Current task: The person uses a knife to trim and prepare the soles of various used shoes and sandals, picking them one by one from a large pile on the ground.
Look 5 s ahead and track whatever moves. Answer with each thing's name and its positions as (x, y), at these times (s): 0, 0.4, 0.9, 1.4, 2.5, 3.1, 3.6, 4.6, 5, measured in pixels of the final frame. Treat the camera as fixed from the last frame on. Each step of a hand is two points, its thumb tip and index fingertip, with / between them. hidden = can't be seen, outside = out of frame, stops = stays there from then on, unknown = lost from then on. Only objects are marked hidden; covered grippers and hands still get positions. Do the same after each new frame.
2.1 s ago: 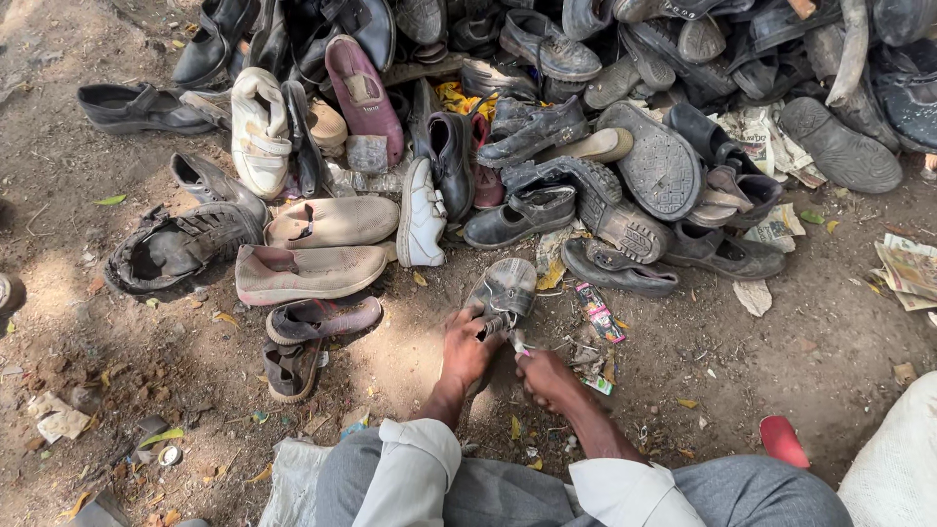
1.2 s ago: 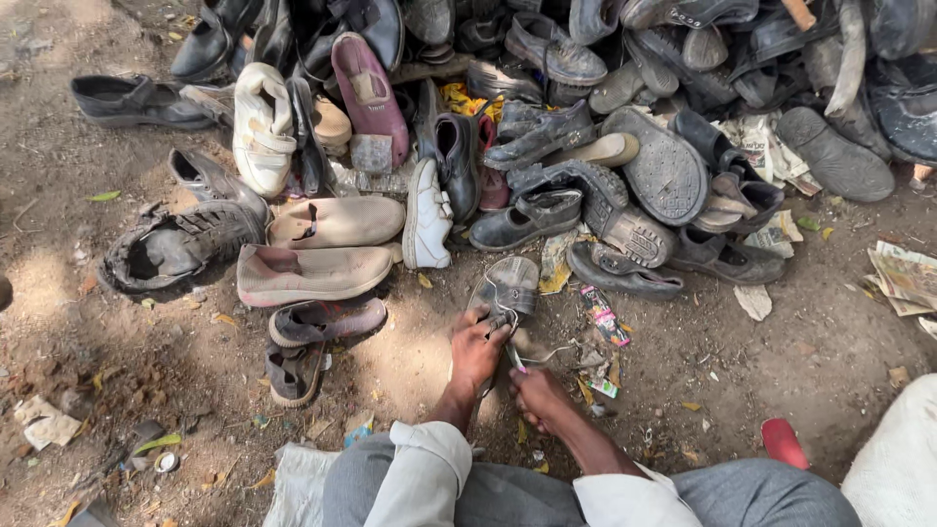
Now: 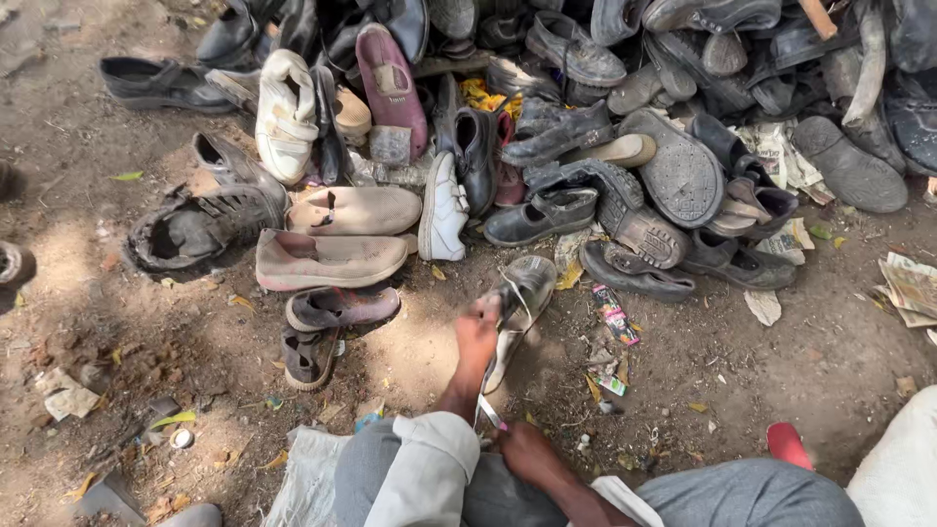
pink-handled knife: (498, 420) (598, 386) (580, 365) (588, 348) (528, 367) (524, 373) (567, 350) (549, 349) (551, 363)
worn grey shoe with tan sole: (514, 315) (491, 295) (498, 305) (489, 294) (529, 319) (533, 323) (530, 312) (525, 297) (527, 303)
left hand: (493, 305)/(495, 303) (457, 327)/(463, 318) (430, 314)/(455, 283) (453, 314)/(443, 319) (519, 359)/(512, 350) (485, 357)/(475, 344) (500, 330)/(498, 331) (528, 327)/(522, 324) (531, 330)/(527, 322)
right hand: (495, 435)/(502, 448) (597, 396)/(601, 402) (585, 376)/(588, 380) (591, 360)/(593, 361) (533, 380)/(533, 399) (532, 387)/(531, 401) (571, 361)/(561, 364) (551, 362)/(548, 372) (557, 374)/(556, 395)

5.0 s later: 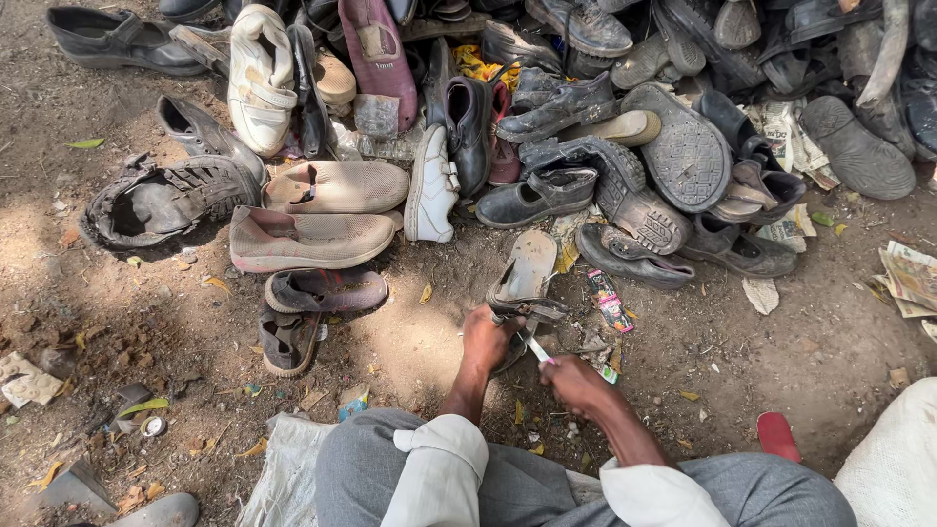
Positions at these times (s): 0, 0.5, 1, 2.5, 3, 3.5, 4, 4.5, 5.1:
pink-handled knife: (542, 354) (532, 391) (595, 348) (593, 329) (566, 350) (591, 319) (575, 350) (554, 345) (537, 322)
black Mary Jane shoe: (536, 199) (536, 199) (536, 199) (536, 199) (551, 188) (513, 306) (540, 332) (523, 298) (517, 306)
left hand: (522, 320)/(519, 310) (518, 300)/(511, 294) (282, 340)/(280, 335) (160, 187)/(183, 188) (537, 204)/(532, 192) (531, 325)/(522, 325) (523, 335)/(517, 309) (526, 324)/(514, 321) (525, 327)/(518, 332)
right hand: (547, 366)/(545, 387) (535, 402)/(540, 419) (606, 369)/(608, 371) (597, 348)/(595, 347) (577, 362)/(577, 361) (597, 337)/(598, 335) (589, 366)/(588, 367) (563, 362)/(570, 354) (552, 343)/(555, 342)

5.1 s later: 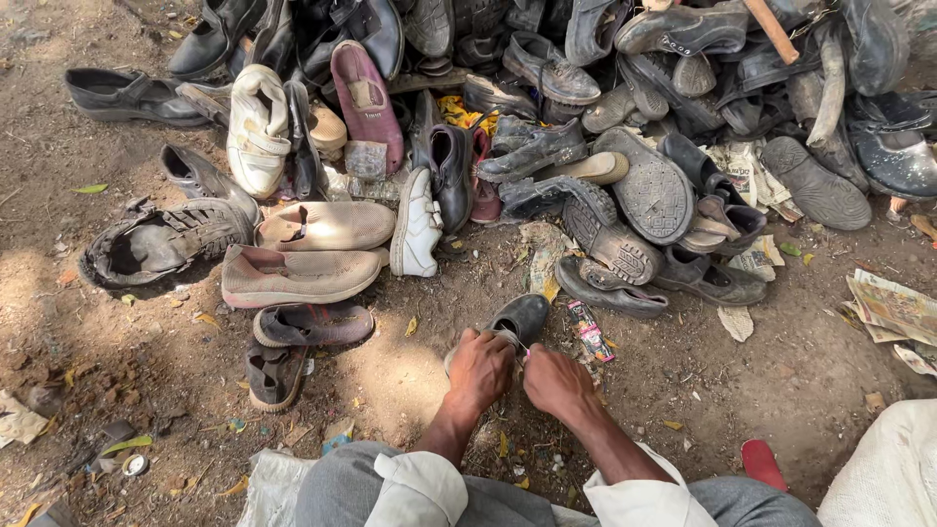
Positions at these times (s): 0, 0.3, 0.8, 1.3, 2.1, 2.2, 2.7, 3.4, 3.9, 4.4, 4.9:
pink-handled knife: (523, 350) (533, 365) (528, 370) (523, 365) (510, 381) (506, 369) (497, 395) (496, 392) (501, 403) (521, 394) (526, 377)
black Mary Jane shoe: (502, 334) (502, 333) (505, 336) (509, 330) (502, 324) (504, 323) (505, 319) (508, 315) (507, 311) (515, 317) (487, 320)
left hand: (511, 353)/(504, 359) (512, 350)/(506, 353) (511, 352)/(504, 351) (511, 348)/(507, 341) (513, 344)/(505, 341) (514, 343)/(506, 338) (515, 334)/(503, 323) (515, 317)/(512, 320) (510, 313)/(514, 314) (509, 379)/(514, 369) (521, 380)/(513, 369)
right hand: (537, 369)/(540, 369) (549, 390)/(551, 388) (539, 391)/(541, 390) (526, 376)/(524, 395) (506, 385)/(504, 406) (505, 377)/(502, 399) (490, 407)/(487, 427) (488, 401)/(486, 428) (496, 410)/(485, 427) (524, 406)/(516, 428) (528, 385)/(521, 405)

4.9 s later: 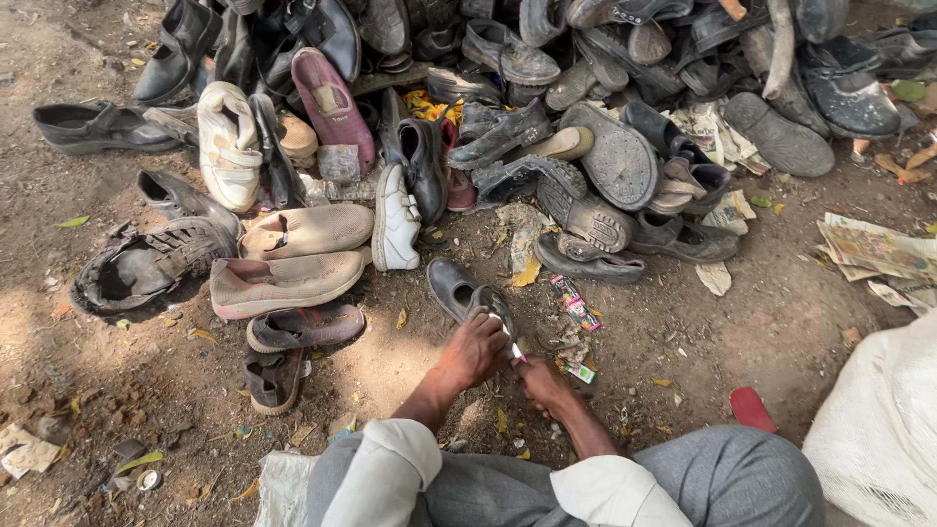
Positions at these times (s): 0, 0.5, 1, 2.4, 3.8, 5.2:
pink-handled knife: (517, 353) (515, 364) (480, 400) (505, 350) (497, 406) (511, 385)
black Mary Jane shoe: (468, 302) (465, 300) (474, 309) (467, 339) (468, 331) (484, 308)
left hand: (511, 355)/(503, 347) (515, 330)/(508, 330) (518, 330)/(510, 331) (501, 313)/(492, 311) (490, 299)/(487, 301) (498, 327)/(494, 328)
right hand: (520, 361)/(515, 381) (509, 368)/(507, 387) (478, 404)/(478, 426) (502, 361)/(506, 363) (496, 415)/(501, 410) (514, 398)/(516, 415)

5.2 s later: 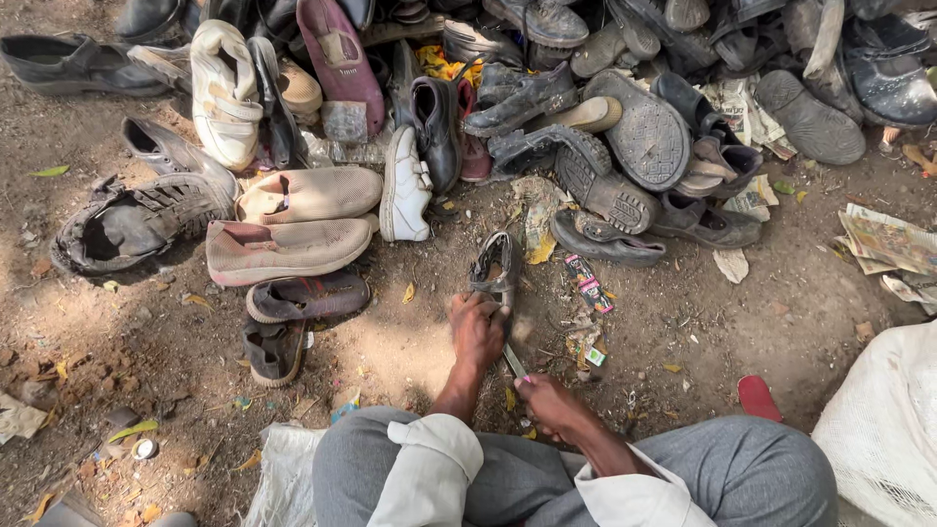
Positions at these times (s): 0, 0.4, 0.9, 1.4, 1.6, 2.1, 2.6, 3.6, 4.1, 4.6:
pink-handled knife: (518, 370) (503, 396) (543, 391) (558, 367) (552, 360) (548, 326) (537, 327) (487, 362) (481, 362) (482, 348)
black Mary Jane shoe: (493, 290) (493, 290) (503, 294) (472, 310) (471, 314) (468, 305) stops
left hand: (507, 310)/(502, 311) (510, 304)/(504, 308) (515, 320)/(504, 313) (501, 308)/(489, 313) (517, 317)/(522, 281) (517, 308)/(519, 286) (513, 297)/(510, 292) (496, 279)/(494, 278) (473, 265)/(475, 268) (389, 244)/(398, 246)
right hand: (520, 383)/(521, 400) (501, 398)/(499, 410) (546, 402)/(553, 410) (559, 382)/(568, 387) (553, 370)/(563, 376) (548, 337)/(553, 348) (538, 338)/(538, 351) (482, 370)/(476, 381) (476, 352)/(475, 368) (477, 362)/(471, 378)

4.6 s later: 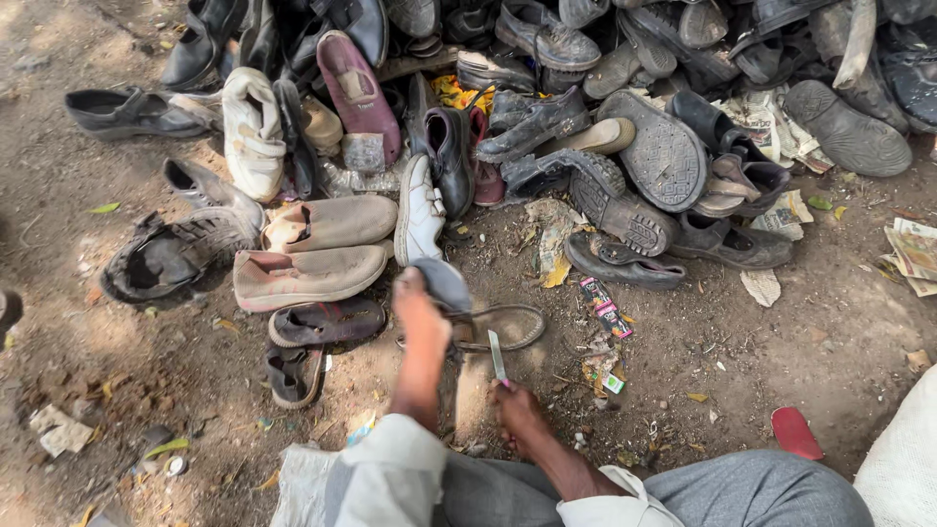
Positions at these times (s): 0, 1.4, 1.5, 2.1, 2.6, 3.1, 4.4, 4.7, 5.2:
pink-handled knife: (501, 372) (593, 369) (589, 363) (554, 356) (561, 348) (528, 393) (563, 380) (558, 354) (546, 363)
black Mary Jane shoe: (479, 326) (481, 337) (481, 337) (483, 339) (273, 298) hidden hidden hidden hidden
dusty black flat shoe: (624, 265) (624, 265) (624, 265) (624, 265) (624, 265) (624, 265) (508, 312) (511, 309) (508, 319)
left hand: (408, 270)/(417, 271) (409, 329)/(415, 322) (370, 344)/(376, 336) (446, 366)/(441, 332) (250, 337)/(239, 312) (602, 297)/(598, 277) (514, 339)/(488, 302) (518, 340)/(496, 321) (518, 352)/(487, 336)
right hand: (496, 385)/(490, 402) (590, 388)/(592, 390) (588, 381)/(591, 382) (555, 370)/(560, 367) (561, 363)/(563, 365) (532, 403)/(534, 401) (579, 397)/(581, 403) (562, 371)/(572, 368) (549, 377)/(557, 375)

